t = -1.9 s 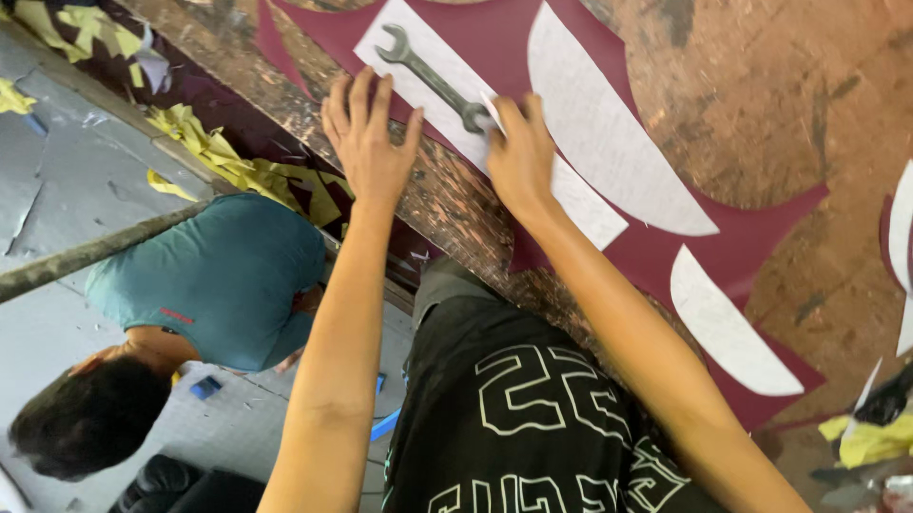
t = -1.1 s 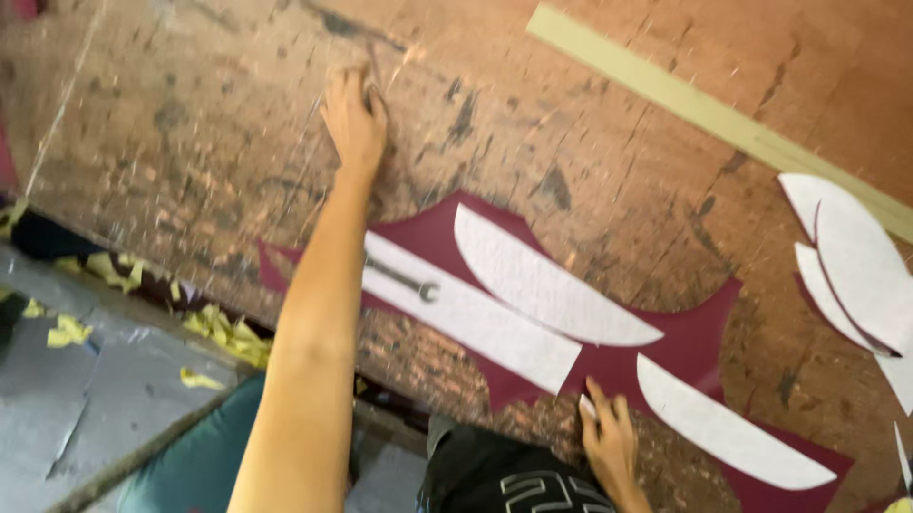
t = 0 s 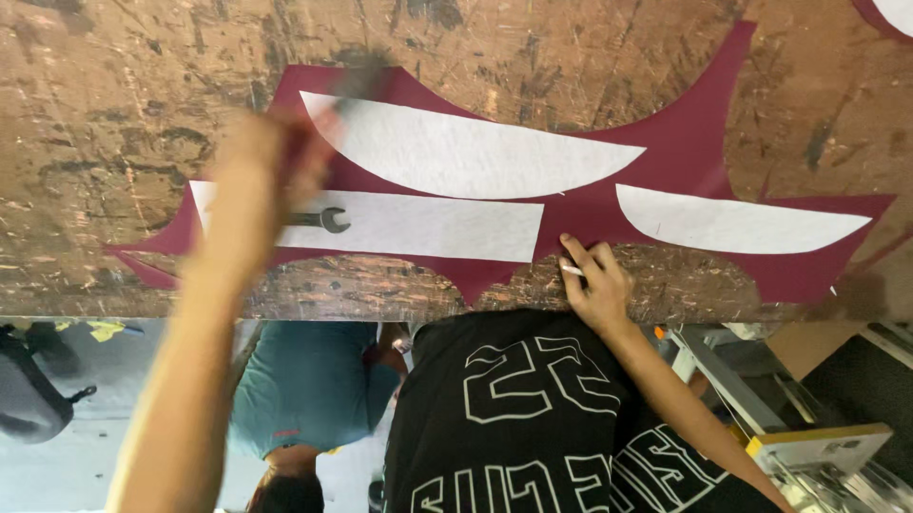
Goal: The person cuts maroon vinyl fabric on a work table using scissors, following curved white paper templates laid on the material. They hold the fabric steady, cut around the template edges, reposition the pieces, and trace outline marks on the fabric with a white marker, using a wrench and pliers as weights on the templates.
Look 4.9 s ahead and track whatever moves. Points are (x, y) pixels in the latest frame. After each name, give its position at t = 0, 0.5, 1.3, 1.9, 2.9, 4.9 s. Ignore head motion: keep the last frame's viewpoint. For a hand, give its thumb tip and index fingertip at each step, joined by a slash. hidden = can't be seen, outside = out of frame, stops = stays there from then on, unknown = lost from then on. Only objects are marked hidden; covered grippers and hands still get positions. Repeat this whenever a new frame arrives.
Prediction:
red-handled pliers: (331, 117) (459, 258) (466, 235) (459, 239) stops
white marker: (571, 269) (580, 257) (565, 224) (530, 180) (568, 231) (902, 67)
left hand: (306, 155)/(304, 120) (408, 216)/(413, 182) (409, 192)/(411, 160) (434, 222)/(421, 201) (472, 266)/(490, 241) (476, 237)/(464, 223)
right hand: (563, 260)/(564, 236) (569, 241)/(568, 216) (544, 198)/(547, 178) (514, 153)/(525, 145) (548, 214)/(555, 178) outside

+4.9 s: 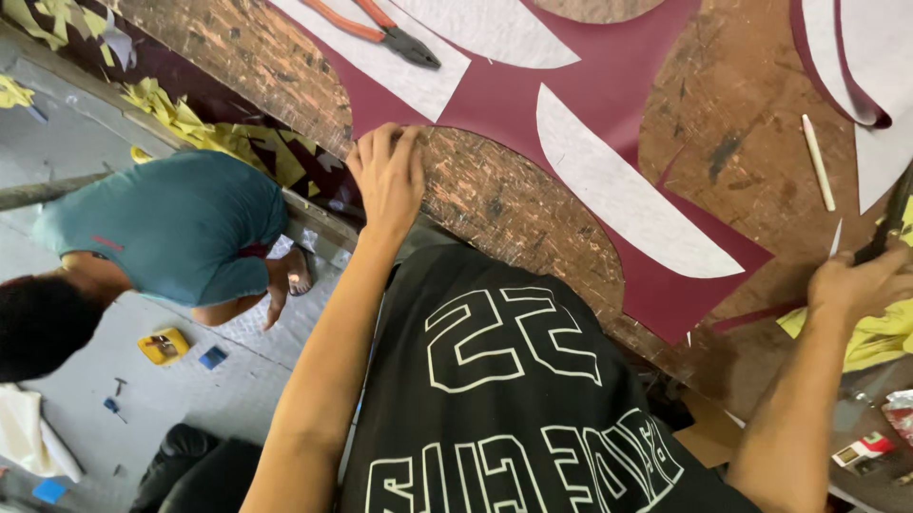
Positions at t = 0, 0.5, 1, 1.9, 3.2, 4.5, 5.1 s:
black scissors: (887, 228) (897, 218) (899, 214) (903, 239) (534, 179) (507, 164) (489, 155)
left hand: (418, 152)/(414, 129) (373, 133)/(383, 124) (429, 152)/(420, 115) (384, 140)/(390, 129) (450, 137)/(457, 143) (454, 147)/(462, 152) (452, 158)/(459, 163)
right hand: (853, 265)/(899, 236) (868, 252)/(908, 239) (863, 250)/(908, 237) (866, 273)/(911, 265) (573, 220)/(560, 214) (550, 208)/(539, 203) (526, 203)/(518, 194)

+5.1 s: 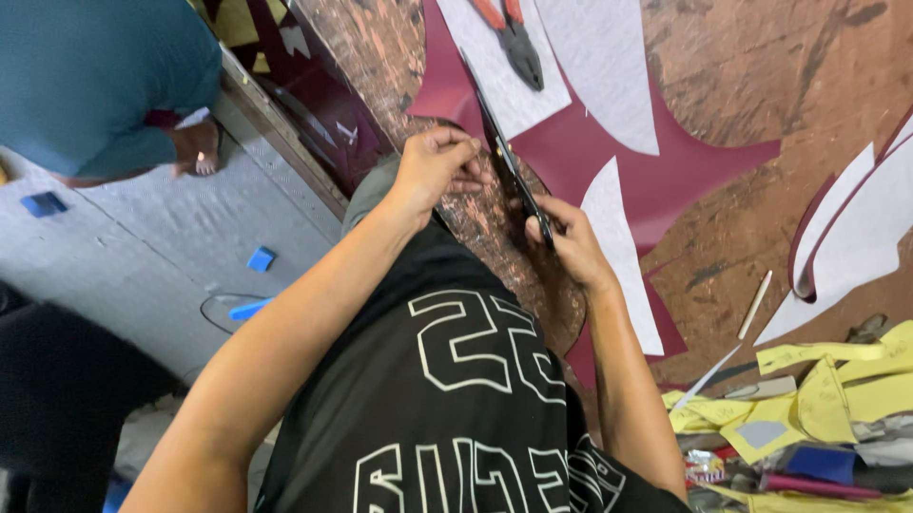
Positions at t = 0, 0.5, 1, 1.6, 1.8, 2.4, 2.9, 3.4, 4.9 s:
black scissors: (511, 160) (505, 144) (493, 119) (484, 103) (483, 104) (477, 82) (472, 68) (477, 70) (452, 17)
large maroon vinyl sheet: (568, 150) (572, 152) (583, 151) (593, 158) (595, 161) (600, 163) stops
pointed maroon vinyl offcut: hidden hidden hidden hidden hidden (408, 148) outside hidden hidden
left hand: (473, 142)/(476, 150) (474, 152)/(478, 158) (474, 165)/(477, 171) (464, 182)/(467, 188) (458, 188)/(460, 194) (412, 213)/(407, 221) (379, 23)/outside (403, 50)/(406, 18) (383, 76)/(383, 64)
right hand: (526, 226)/(517, 209) (520, 208)/(511, 191) (512, 188)/(502, 172) (505, 167)/(493, 154) (502, 164)/(491, 152) (496, 152)/(484, 143) (492, 143)/(482, 135) (495, 140)/(490, 126) (470, 90)/(465, 76)

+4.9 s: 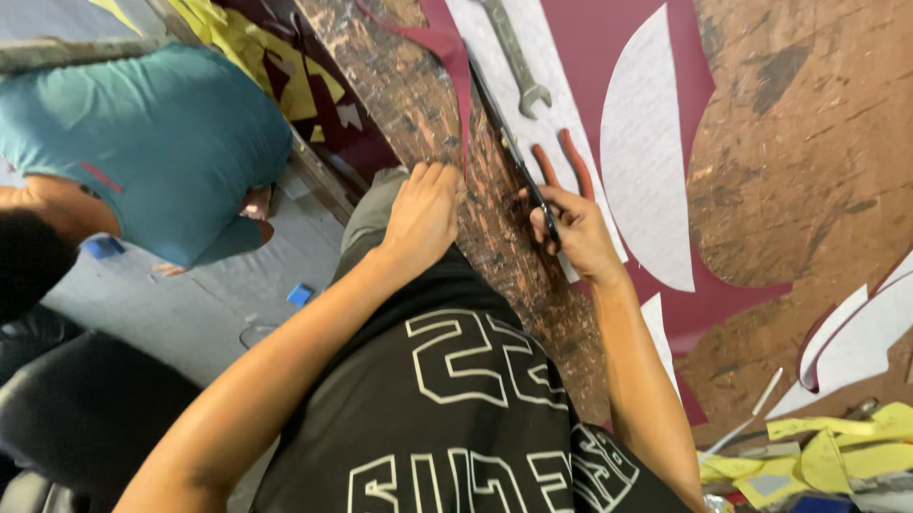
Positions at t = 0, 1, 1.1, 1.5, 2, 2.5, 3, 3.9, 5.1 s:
black scissors: (515, 154) (501, 124) (498, 116) (495, 109) (480, 82) (462, 89) (487, 164) (372, 156) (379, 94)
large maroon vinyl sheet: (645, 285) (644, 287) (643, 285) (643, 287) (642, 287) (636, 289) (636, 289) (625, 312) (468, 20)
long forked maroon vinyl offcut: (451, 54) (441, 56) (439, 51) (439, 53) (439, 64) (430, 99) hidden hidden hidden
left hand: (454, 199)/(456, 191) (460, 206)/(459, 198) (461, 207)/(459, 199) (461, 208)/(460, 199) (461, 211)/(459, 204) (388, 191)/(392, 184) outside (444, 29)/(432, 13) (434, 20)/(422, 26)
right hand: (529, 215)/(522, 197) (513, 182)/(507, 166) (512, 179)/(506, 162) (507, 166)/(500, 151) (493, 141)/(484, 127) (482, 154)/(473, 139) (492, 234)/(485, 217) (330, 212)/(335, 187) (312, 119)/(329, 107)

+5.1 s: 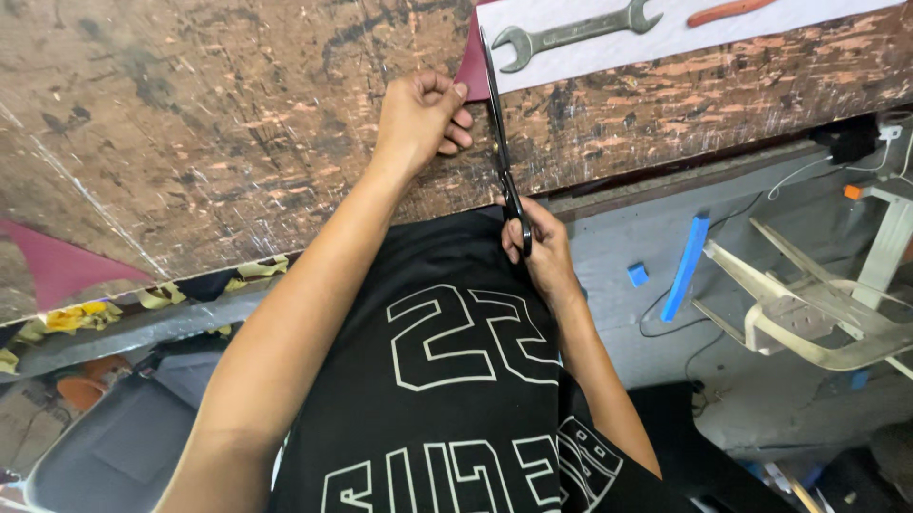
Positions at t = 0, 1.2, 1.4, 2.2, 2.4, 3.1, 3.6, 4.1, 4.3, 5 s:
black scissors: (504, 157) (509, 188) (574, 176) (717, 137) (722, 136) (725, 125) (740, 110) (745, 95) (749, 92) (797, 83)
large maroon vinyl sheet: (475, 50) outside stops
small triangular maroon vinyl offcut: (472, 71) (318, 115) (319, 114) (328, 105) stops
left hand: (464, 85)/(464, 97) (290, 126)/(270, 131) (334, 77)/(334, 67) (712, 20)/outside (710, 21)/outside (718, 21)/outside (719, 26)/outside (719, 31)/outside (721, 34)/outside (715, 33)/outside
right hand: (508, 223)/(499, 203) (530, 255)/(519, 231) (572, 247)/(559, 225) (723, 214)/(700, 194) (726, 204)/(701, 183) (725, 192)/(711, 170) (738, 175)/(722, 155) (743, 161)/(725, 141) (749, 160)/(730, 140) (842, 146)/(795, 141)

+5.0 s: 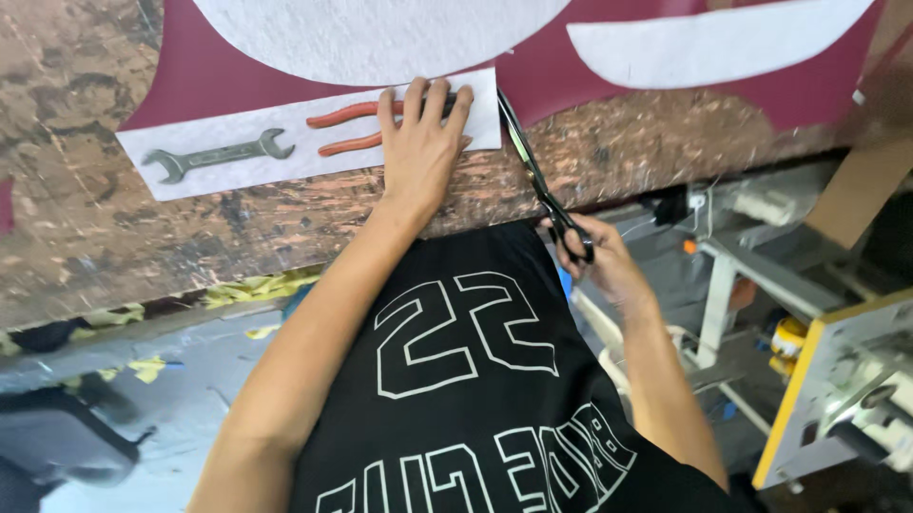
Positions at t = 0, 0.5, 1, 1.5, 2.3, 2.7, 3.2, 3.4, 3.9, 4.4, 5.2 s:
black scissors: (536, 178) (585, 77) (576, 48) (579, 39) (532, 34) (516, 36) (514, 32) (511, 28) (490, 26) (481, 25) (478, 30)
left hand: (461, 136)/(464, 86) (464, 130)/(432, 89) (464, 130)/(427, 93) (467, 127)/(373, 112) (474, 118)/(372, 105) (480, 116)/(372, 111) (485, 111)/(374, 107) (486, 109)/(375, 102) (491, 104)/(385, 99) (488, 101)/(382, 94) (399, 116)/(282, 141)
right hand: (567, 234)/(546, 224) (646, 101)/(621, 91) (652, 53)/(618, 45) (656, 36)/(625, 41) (617, 37)/(591, 26) (596, 39)/(572, 35) (585, 38)/(559, 33) (584, 35)/(560, 31) (563, 31)/(541, 28) (554, 31)/(536, 31) (540, 37)/(524, 35)

